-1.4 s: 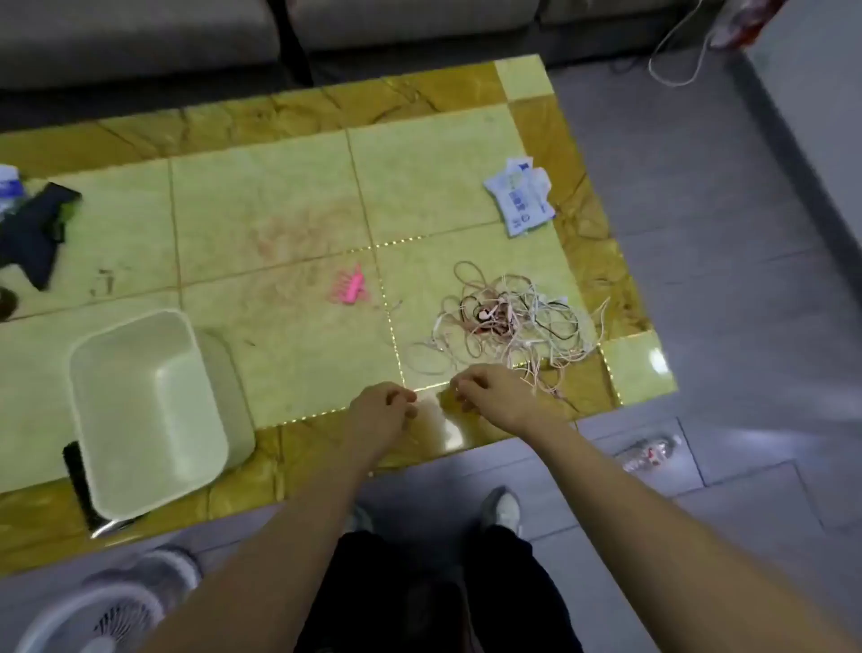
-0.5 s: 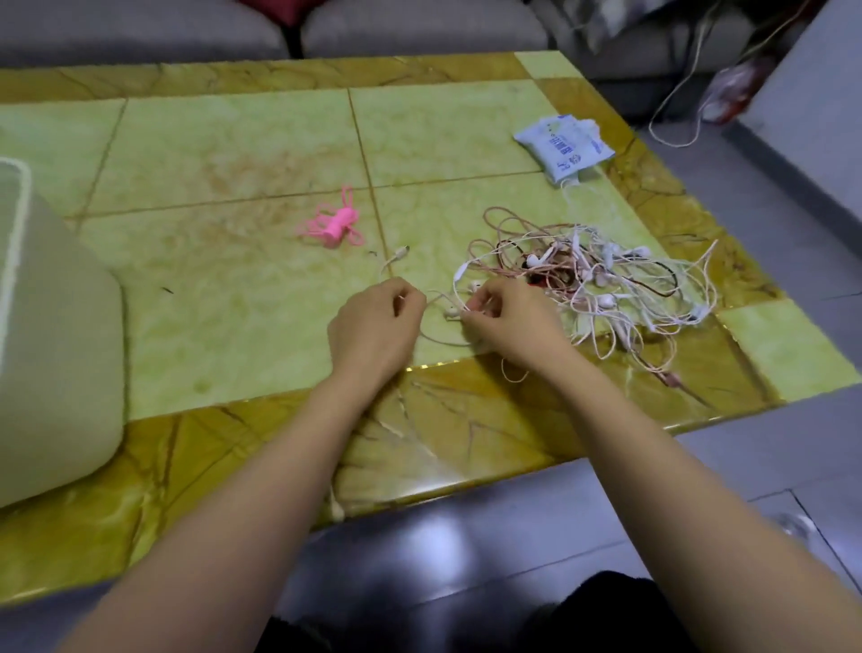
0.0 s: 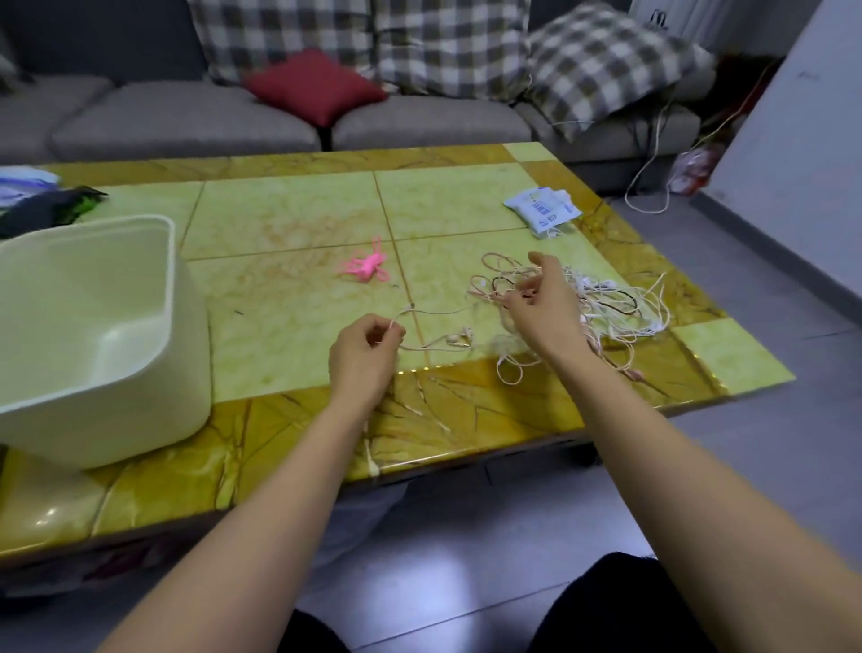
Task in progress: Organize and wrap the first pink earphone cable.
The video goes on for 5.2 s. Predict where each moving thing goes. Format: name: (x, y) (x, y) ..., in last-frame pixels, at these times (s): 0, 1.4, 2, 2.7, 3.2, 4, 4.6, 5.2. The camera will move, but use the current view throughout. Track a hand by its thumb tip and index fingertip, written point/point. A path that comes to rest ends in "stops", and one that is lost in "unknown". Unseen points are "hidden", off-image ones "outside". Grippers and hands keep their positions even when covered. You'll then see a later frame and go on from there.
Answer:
pink earphone cable: (426, 334) (427, 339) (445, 351) (411, 343) (398, 347) (295, 389) (356, 362) (316, 398)
tangled pile of earphones: (590, 307) (590, 307) (590, 307) (552, 327) (563, 325) (563, 325) (563, 325) (556, 326)
left hand: (398, 324)/(402, 333) (370, 317)/(388, 325) (449, 336)/(451, 324) (361, 325)/(375, 312) (351, 342)/(369, 335) (388, 344)/(379, 300) (355, 352)/(352, 321) (372, 318)/(390, 319)
right hand: (513, 293)/(521, 260) (493, 340)/(481, 332) (462, 339)/(452, 334) (549, 314)/(532, 300) (482, 307)/(469, 279) (396, 334)/(395, 337) (462, 348)/(460, 347) (521, 308)/(521, 310)

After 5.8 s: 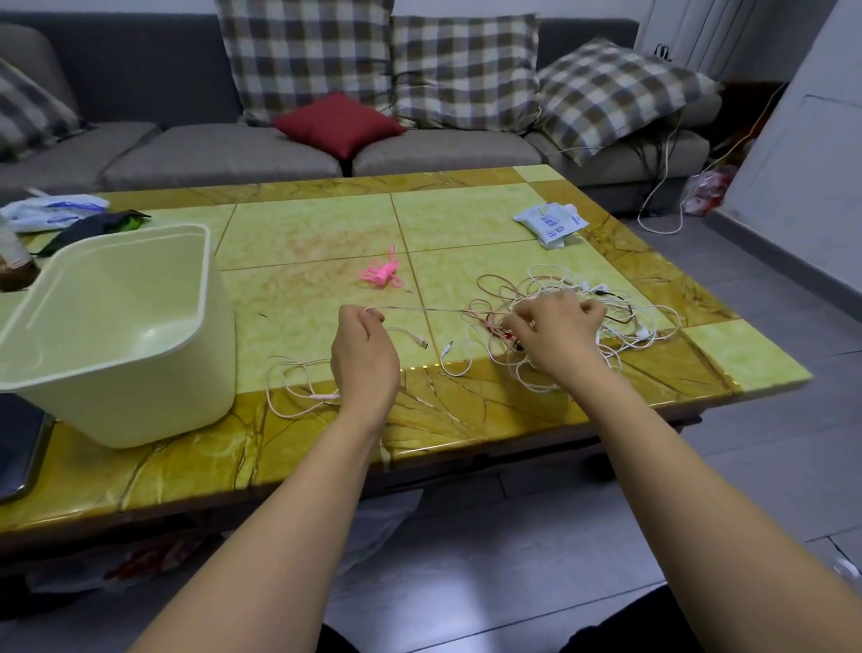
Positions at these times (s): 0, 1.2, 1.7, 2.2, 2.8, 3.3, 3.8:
pink earphone cable: (326, 380) (347, 388) (350, 391) (352, 390) (332, 385) (331, 383) (337, 396)
left hand: (359, 311)/(379, 312) (431, 330)/(444, 339) (465, 336)/(465, 349) (462, 340)/(472, 347) (392, 327)/(405, 332) (396, 332)/(411, 335) (291, 323)/(281, 310)
right hand: (507, 307)/(510, 329) (502, 328)/(497, 327) (493, 339)/(484, 337) (481, 367)/(476, 364) (500, 351)/(509, 293) (545, 311)/(553, 281) (396, 367)/(376, 355)

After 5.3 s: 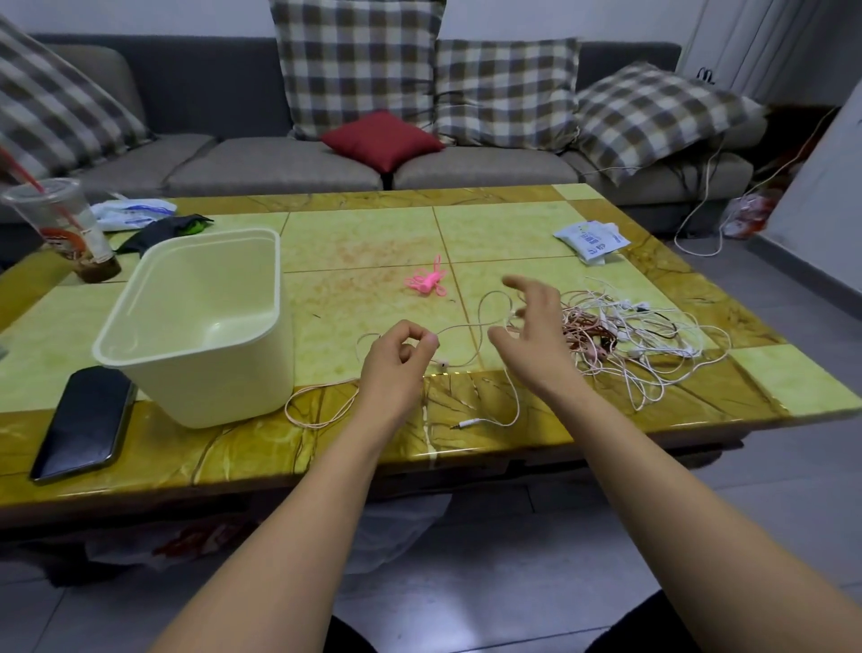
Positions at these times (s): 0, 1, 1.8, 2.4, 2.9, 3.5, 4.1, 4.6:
pink earphone cable: (431, 361) (433, 368) (441, 367) (437, 365) (428, 391) (419, 387) (401, 346) (420, 318)
left hand: (433, 331)/(433, 346) (421, 334)/(440, 341) (439, 328)/(445, 364) (427, 336)/(437, 368) (402, 316)/(418, 331) (384, 312)/(405, 323) (364, 300)/(391, 304) (390, 289)/(412, 306)
right hand: (490, 328)/(499, 283) (456, 343)/(460, 359) (463, 336)/(471, 354) (460, 326)/(469, 349) (430, 354)/(436, 376) (420, 368)/(432, 398) (424, 365)/(438, 394) (452, 324)/(455, 351)

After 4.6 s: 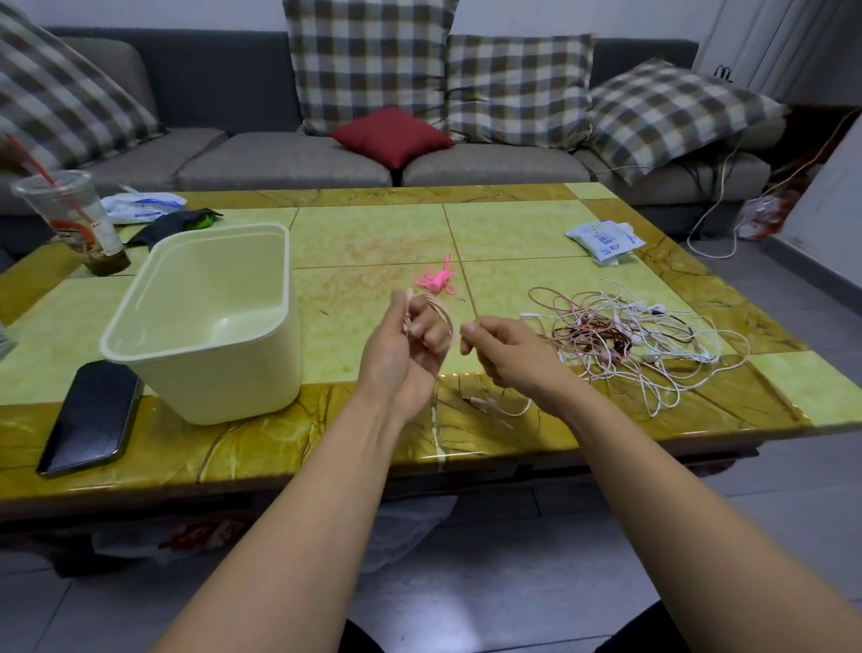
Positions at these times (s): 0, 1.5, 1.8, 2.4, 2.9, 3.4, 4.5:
pink earphone cable: (431, 318) (440, 377) (444, 375) (424, 299) (397, 289) (404, 317) (408, 343)
bunch of pink cable ties: (438, 280) (438, 280) (438, 280) (438, 280) (436, 289) (444, 328) (479, 322)
left hand: (401, 288)/(423, 306) (440, 332)/(445, 372) (441, 321)/(455, 378) (420, 302)/(436, 317) (399, 283)/(403, 312) (430, 315)/(422, 335) (419, 308)/(428, 325)
right hand: (463, 325)/(466, 353) (449, 349)/(431, 379) (449, 346)/(453, 375) (454, 280)/(442, 270) (429, 291)/(439, 280) (422, 329)/(435, 321) (460, 318)/(467, 308)

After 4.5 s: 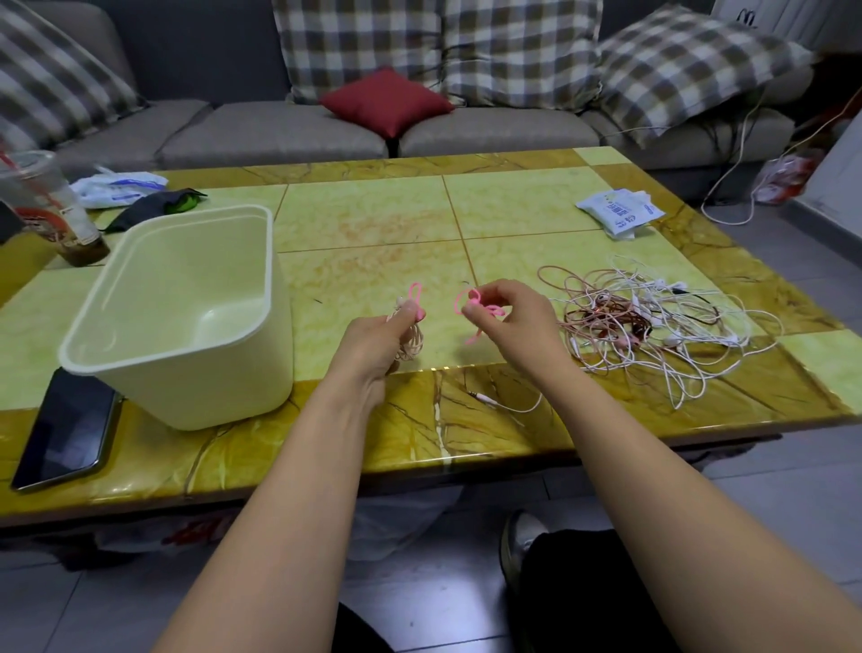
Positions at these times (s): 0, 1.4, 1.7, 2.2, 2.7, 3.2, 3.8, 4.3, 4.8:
pink earphone cable: (408, 337) (431, 331) (465, 345) (465, 365) (451, 366) (463, 359) (462, 362) (460, 371) (451, 361)
bunch of pink cable ties: (485, 310) (464, 343) (483, 342) hidden hidden hidden hidden (502, 364) (473, 341)
single pink cable tie: hidden hidden (477, 283) (456, 331) (458, 347) (462, 349) (473, 332) (461, 320) (443, 326)
left hand: (419, 297)/(429, 316) (450, 317)/(448, 348) (448, 333)/(453, 361) (457, 335)/(461, 361) (443, 329)/(436, 368) (453, 326)/(463, 329) (481, 337)/(467, 335) (475, 324)/(458, 341) (453, 323)/(442, 341)
right hand: (464, 306)/(472, 294) (464, 327)/(464, 338) (492, 282)/(487, 284) (462, 345)/(448, 360) (458, 357)/(454, 364) (469, 339)/(472, 355) (465, 334)/(479, 356) (461, 350)/(464, 372) (481, 316)/(467, 325)

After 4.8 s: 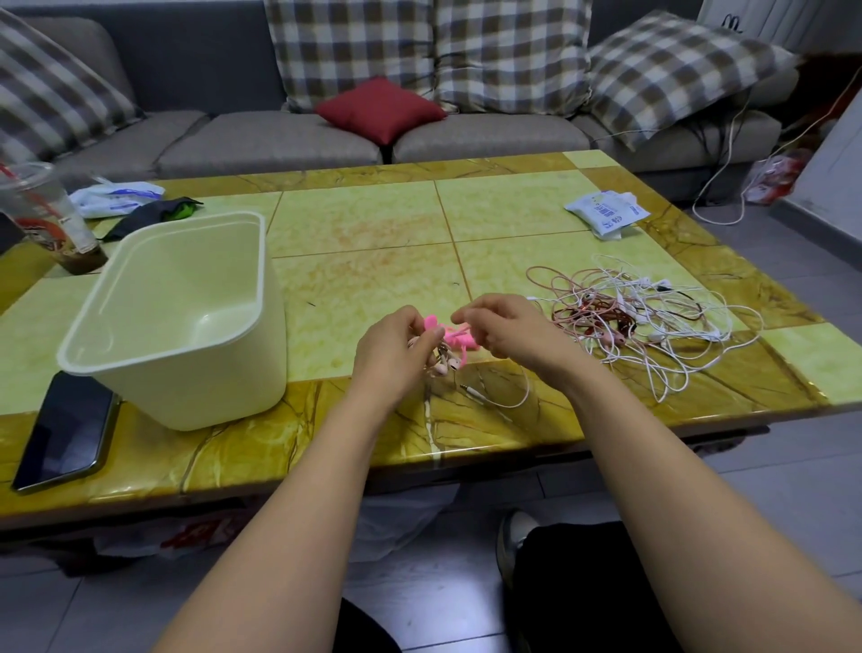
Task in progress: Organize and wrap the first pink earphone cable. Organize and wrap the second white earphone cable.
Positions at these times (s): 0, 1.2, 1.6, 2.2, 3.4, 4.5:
pink earphone cable: (439, 358) (450, 349) (447, 334) (449, 349) (433, 362) (355, 304)
bunch of pink cable ties: (461, 339) hidden (462, 342) (461, 338) hidden (429, 319)
single pink cable tie: (431, 324) (438, 309) (429, 298) (443, 310) (436, 323) (332, 311)
left hand: (441, 322)/(430, 339) (449, 307)/(445, 315) (437, 302)/(429, 309) (442, 310)/(442, 314) (430, 341)/(429, 362) (437, 322)/(420, 305)
right hand: (468, 314)/(455, 323) (442, 333)/(438, 329) (453, 295)/(450, 286) (446, 306)/(448, 297) (430, 329)/(431, 332) (527, 361)/(520, 337)

